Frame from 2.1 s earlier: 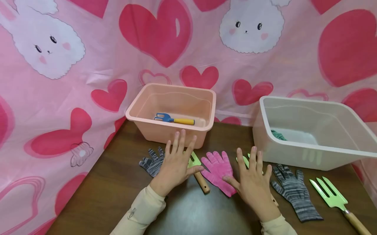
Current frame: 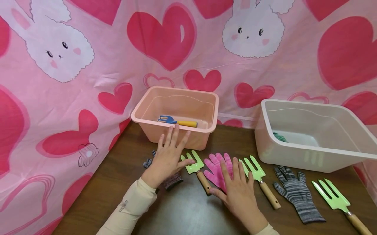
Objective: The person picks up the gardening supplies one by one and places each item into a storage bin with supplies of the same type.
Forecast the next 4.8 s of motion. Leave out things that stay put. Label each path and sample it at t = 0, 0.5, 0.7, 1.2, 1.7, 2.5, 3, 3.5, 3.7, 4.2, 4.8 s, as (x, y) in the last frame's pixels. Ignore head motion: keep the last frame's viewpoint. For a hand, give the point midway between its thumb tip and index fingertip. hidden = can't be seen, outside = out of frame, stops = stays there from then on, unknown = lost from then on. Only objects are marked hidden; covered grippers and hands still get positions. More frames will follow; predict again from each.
right hand: (216, 177) (213, 180) (213, 182) (210, 183) (209, 185) (209, 186) (210, 186) (210, 188) (211, 188) (210, 190) (208, 196)

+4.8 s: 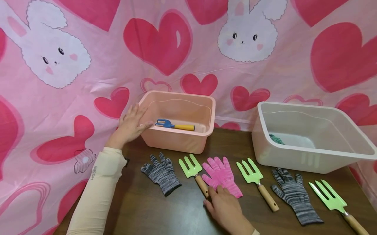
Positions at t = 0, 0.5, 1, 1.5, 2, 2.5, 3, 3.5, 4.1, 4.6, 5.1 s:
green garden fork with wooden handle: (196, 175) (196, 175) (196, 175) (196, 175) (196, 175) (196, 176) (195, 171) (197, 171) (202, 168) (201, 165) (203, 159)
right hand: (206, 200) (204, 197) (203, 194) (207, 195) (209, 193) (209, 194) (207, 185) (210, 181) (219, 173) (218, 169) (221, 164)

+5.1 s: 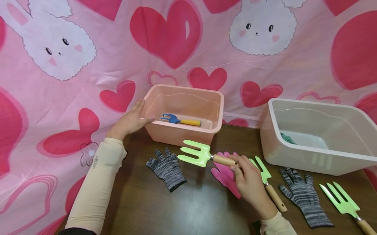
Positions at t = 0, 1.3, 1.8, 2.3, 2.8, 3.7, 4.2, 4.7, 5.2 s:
green garden fork with wooden handle: (211, 157) (220, 136) (221, 133) (221, 129) (222, 127) (221, 123) (217, 120) (214, 117) (210, 116)
right hand: (229, 163) (239, 146) (240, 144) (237, 140) (236, 138) (237, 130) (233, 126) (230, 123) (225, 121)

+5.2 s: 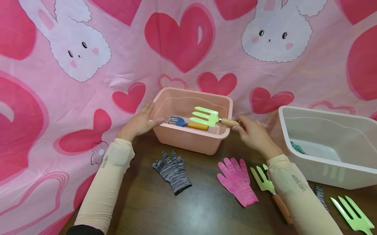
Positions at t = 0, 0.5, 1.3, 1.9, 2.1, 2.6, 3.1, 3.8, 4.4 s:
green garden fork with wooden handle: (219, 120) (214, 115) (209, 114) (207, 110) (205, 110) (203, 106) (201, 102) (198, 101) (198, 102)
right hand: (234, 126) (230, 120) (225, 118) (223, 115) (222, 115) (219, 110) (217, 106) (214, 105) (213, 105)

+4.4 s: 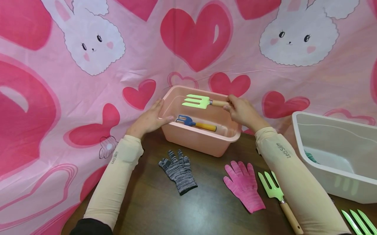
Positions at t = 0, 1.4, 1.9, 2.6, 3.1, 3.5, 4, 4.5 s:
green garden fork with wooden handle: (210, 102) (201, 103) (197, 103) (192, 117) hidden hidden hidden hidden
right hand: (226, 106) (215, 104) (211, 104) (202, 109) (211, 110) unknown

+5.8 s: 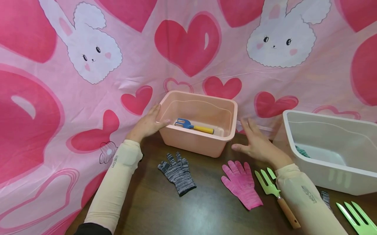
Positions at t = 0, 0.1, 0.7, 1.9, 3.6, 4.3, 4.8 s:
green garden fork with wooden handle: (278, 196) (278, 196) (278, 196) (278, 196) hidden (282, 191) (284, 190)
right hand: (238, 133) (238, 134) (246, 147) (274, 187) unknown

